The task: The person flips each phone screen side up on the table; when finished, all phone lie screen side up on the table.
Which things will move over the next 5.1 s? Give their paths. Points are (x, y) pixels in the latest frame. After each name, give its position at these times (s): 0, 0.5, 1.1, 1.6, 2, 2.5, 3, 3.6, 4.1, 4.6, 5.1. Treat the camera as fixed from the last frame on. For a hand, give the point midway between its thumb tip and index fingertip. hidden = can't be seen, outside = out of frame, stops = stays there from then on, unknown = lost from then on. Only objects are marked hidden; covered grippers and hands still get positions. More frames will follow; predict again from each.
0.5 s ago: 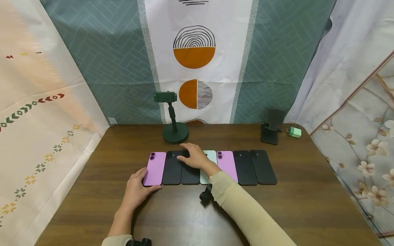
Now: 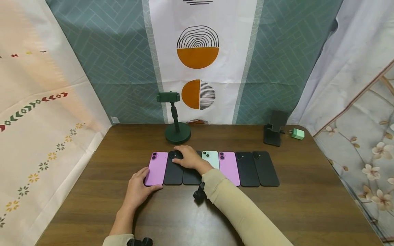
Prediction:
pink smartphone: (156, 169) (157, 167) (156, 167) (157, 167) (157, 166) (157, 166) (165, 167) (163, 166) (162, 164) (160, 163) (158, 162)
left hand: (153, 177) (153, 177) (153, 177) (154, 177) (154, 176) (156, 176) (162, 176) (160, 178) (161, 177) (159, 175) (154, 173)
right hand: (171, 154) (168, 154) (165, 156) (163, 156) (164, 155) (163, 155) (163, 155) (165, 153) (162, 154) (160, 156) (159, 155)

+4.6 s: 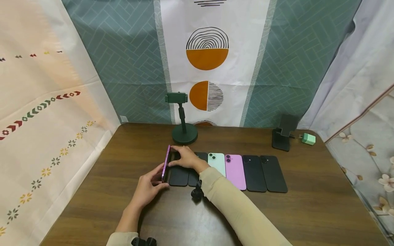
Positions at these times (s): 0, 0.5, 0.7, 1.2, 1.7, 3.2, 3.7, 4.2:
left hand: (165, 175) (160, 173) (159, 173) (154, 173) (154, 175) (161, 173) (171, 175) (181, 177)
right hand: (167, 156) (166, 155) (165, 155) (165, 156) (165, 156) (175, 149) (186, 149) (187, 152)

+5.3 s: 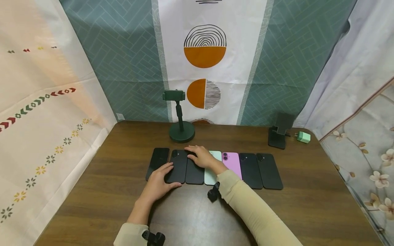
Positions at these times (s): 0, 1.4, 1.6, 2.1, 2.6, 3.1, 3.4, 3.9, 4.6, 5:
left hand: (175, 176) (180, 176) (180, 175) (181, 171) (179, 170) (177, 168) (175, 168) (172, 167) (167, 171) (168, 176)

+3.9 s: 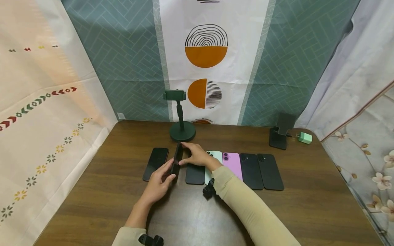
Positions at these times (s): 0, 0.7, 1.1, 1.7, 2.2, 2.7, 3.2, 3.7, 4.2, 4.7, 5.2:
left hand: (173, 167) (168, 171) (168, 176) (169, 176) (176, 173) (185, 172) (194, 173) (197, 176) (199, 176) stops
right hand: (178, 153) (178, 154) (178, 155) (178, 155) (189, 149) (198, 151) (200, 154) (200, 155) (201, 154) stops

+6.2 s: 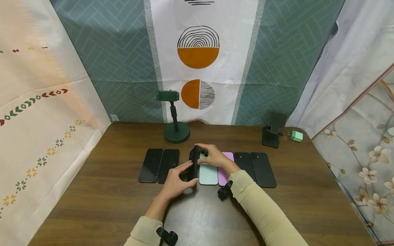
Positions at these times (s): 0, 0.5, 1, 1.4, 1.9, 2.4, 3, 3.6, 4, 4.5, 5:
left hand: (194, 171) (192, 170) (190, 169) (186, 169) (183, 172) (183, 175) (185, 174) (196, 172) (203, 173) (209, 175) (211, 177)
right hand: (194, 153) (193, 153) (192, 153) (192, 154) (190, 155) (191, 155) (192, 154) (203, 151) (208, 151) (211, 154) (211, 155)

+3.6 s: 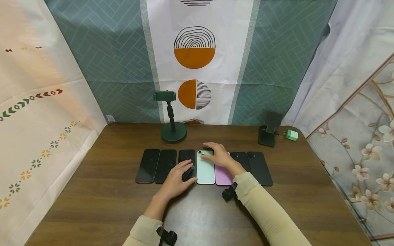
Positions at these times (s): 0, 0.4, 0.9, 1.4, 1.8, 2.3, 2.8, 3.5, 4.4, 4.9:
left hand: (193, 172) (200, 173) (206, 175) (208, 176) (208, 176) (209, 175) (209, 174) (210, 171) stops
right hand: (200, 151) (205, 151) (208, 154) stops

